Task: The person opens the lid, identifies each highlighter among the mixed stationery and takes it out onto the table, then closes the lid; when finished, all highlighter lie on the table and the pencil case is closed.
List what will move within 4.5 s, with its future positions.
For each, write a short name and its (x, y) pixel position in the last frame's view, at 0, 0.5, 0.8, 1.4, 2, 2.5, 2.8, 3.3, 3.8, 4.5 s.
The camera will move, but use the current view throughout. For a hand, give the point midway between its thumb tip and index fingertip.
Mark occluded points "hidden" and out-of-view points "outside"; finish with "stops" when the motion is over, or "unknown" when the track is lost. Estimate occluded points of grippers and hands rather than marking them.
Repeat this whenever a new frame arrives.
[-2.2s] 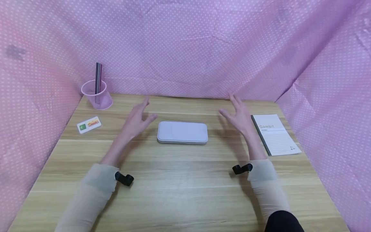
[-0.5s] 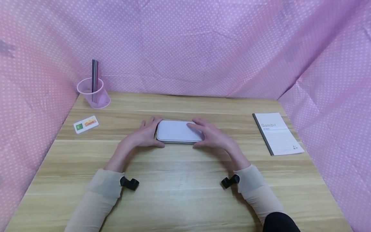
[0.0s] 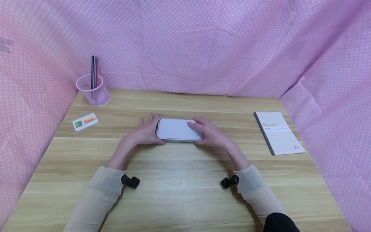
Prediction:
right hand: (190, 134) (190, 133) (189, 133) (190, 133) (189, 133) (190, 134) (190, 133) (190, 133) (190, 132) (194, 115)

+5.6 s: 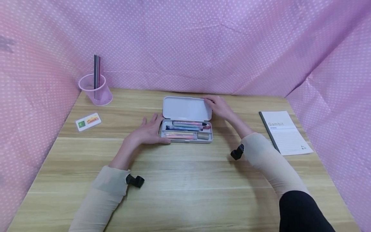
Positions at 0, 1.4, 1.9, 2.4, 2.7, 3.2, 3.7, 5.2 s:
right hand: (202, 98) (208, 96) (197, 114) (193, 125) (193, 127) stops

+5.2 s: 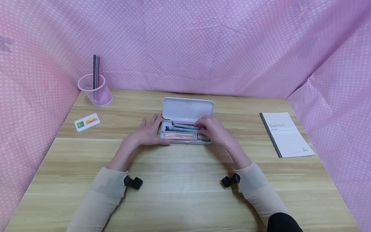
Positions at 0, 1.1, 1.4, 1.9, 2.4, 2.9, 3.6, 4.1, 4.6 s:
green highlighter: (188, 126) (198, 125) (218, 124) (234, 122) stops
right hand: (194, 129) (206, 126) (227, 126) (240, 123) stops

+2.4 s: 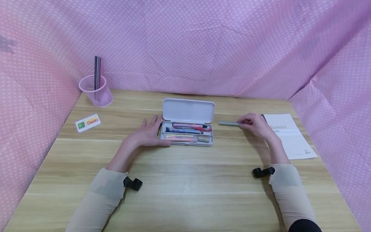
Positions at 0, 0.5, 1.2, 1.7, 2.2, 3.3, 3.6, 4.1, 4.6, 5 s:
right hand: (239, 124) (239, 124) (239, 124) (239, 124) (240, 124) (211, 118) (196, 122) (192, 129) stops

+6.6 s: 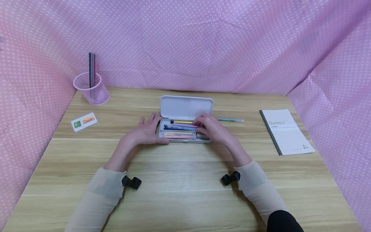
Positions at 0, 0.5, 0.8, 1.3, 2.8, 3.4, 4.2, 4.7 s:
pink-purple highlighter: (187, 126) (187, 126) (188, 126) (207, 124) (231, 124) stops
right hand: (192, 128) (192, 128) (192, 127) (213, 125) (237, 125) stops

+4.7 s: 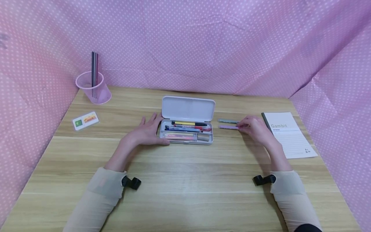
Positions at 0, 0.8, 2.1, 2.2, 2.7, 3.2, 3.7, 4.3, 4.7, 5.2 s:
blue highlighter: (184, 128) (184, 128) (184, 128) (184, 128) (185, 129) (187, 129) (188, 129) (214, 124) (232, 129) (232, 132)
right hand: (238, 128) (241, 125) (188, 128) (188, 129) (188, 130) (188, 131) (189, 130) (217, 126) (237, 130) (238, 132)

